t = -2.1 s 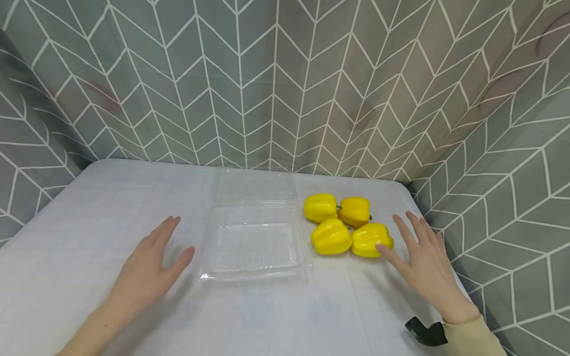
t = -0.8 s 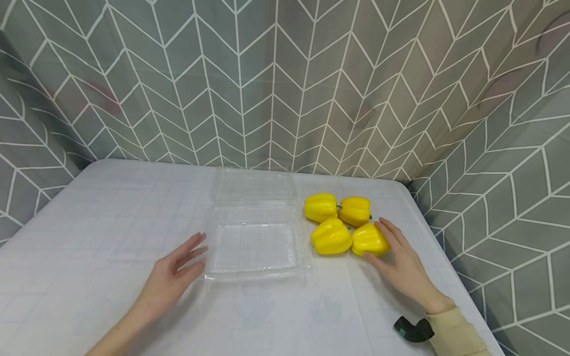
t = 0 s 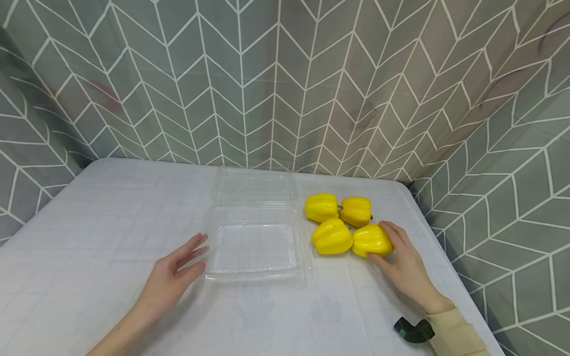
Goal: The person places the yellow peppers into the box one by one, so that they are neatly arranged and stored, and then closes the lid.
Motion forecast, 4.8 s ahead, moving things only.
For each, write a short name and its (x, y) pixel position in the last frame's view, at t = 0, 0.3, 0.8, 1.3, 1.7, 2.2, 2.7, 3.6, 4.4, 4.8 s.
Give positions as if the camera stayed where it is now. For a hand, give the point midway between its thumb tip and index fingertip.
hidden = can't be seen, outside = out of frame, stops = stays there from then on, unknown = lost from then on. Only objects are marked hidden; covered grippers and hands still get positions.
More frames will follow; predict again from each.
yellow bell pepper: (373, 241) (374, 240) (376, 238) (379, 237) (377, 234) (370, 230) (366, 227) (351, 221) (332, 218) (322, 219)
right hand: (374, 242) (376, 242) (380, 239) (384, 237) (381, 235) (375, 230) (371, 227) (355, 220) (335, 217) (325, 217)

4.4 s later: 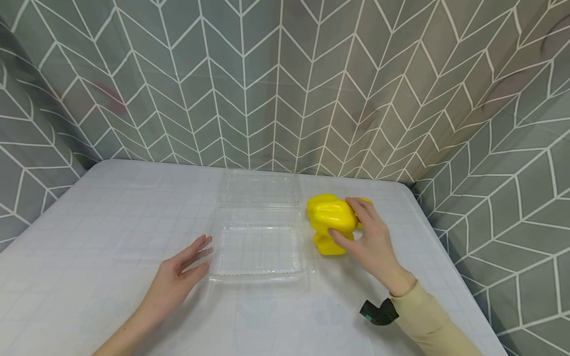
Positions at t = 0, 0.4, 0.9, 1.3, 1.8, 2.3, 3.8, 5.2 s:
yellow bell pepper: (334, 219) (324, 219) (314, 220) (307, 221) (299, 222) (289, 225) (281, 237) (278, 229)
right hand: (337, 218) (327, 218) (317, 218) (309, 220) (301, 220) (291, 225) (282, 234) (288, 230)

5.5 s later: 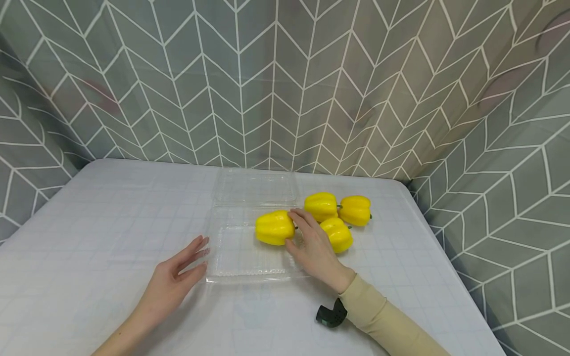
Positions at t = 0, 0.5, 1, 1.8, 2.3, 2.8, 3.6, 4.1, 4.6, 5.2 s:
right hand: (284, 228) (284, 229) (284, 230) (293, 221) (301, 216) (311, 210) (319, 207) (327, 205) (336, 200) (342, 199)

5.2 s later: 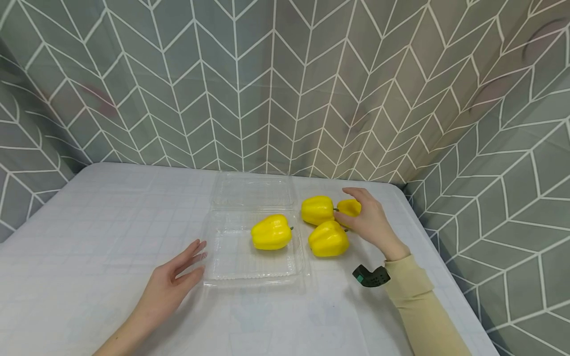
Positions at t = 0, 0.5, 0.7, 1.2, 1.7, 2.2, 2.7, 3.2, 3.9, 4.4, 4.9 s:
right hand: (339, 202) (344, 204) (347, 205) (349, 209) (352, 209) (354, 210) (354, 211) (354, 210) (355, 211) (356, 210) (359, 207)

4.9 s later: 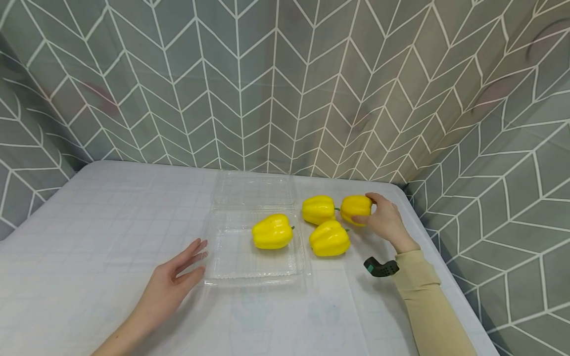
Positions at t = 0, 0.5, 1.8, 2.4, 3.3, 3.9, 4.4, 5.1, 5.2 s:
yellow bell pepper: (356, 211) (358, 206) (354, 199) (347, 198) (331, 199) (316, 202) (306, 204) (288, 213) (284, 214)
right hand: (360, 207) (363, 201) (359, 195) (351, 195) (335, 197) (319, 200) (308, 202) (289, 213) (285, 214)

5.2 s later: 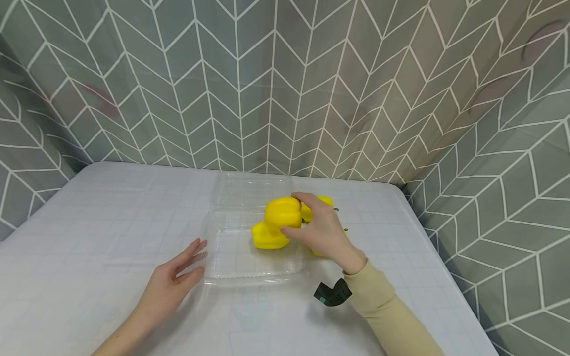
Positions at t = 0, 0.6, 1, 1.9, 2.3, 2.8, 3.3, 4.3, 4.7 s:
yellow bell pepper: (283, 214) (267, 219) (254, 222) (230, 240) (228, 244) (228, 246) (228, 245) (232, 234) (231, 234)
right hand: (284, 213) (267, 219) (253, 222) (228, 239) (224, 245) (227, 245) (232, 245) (236, 235) (241, 238)

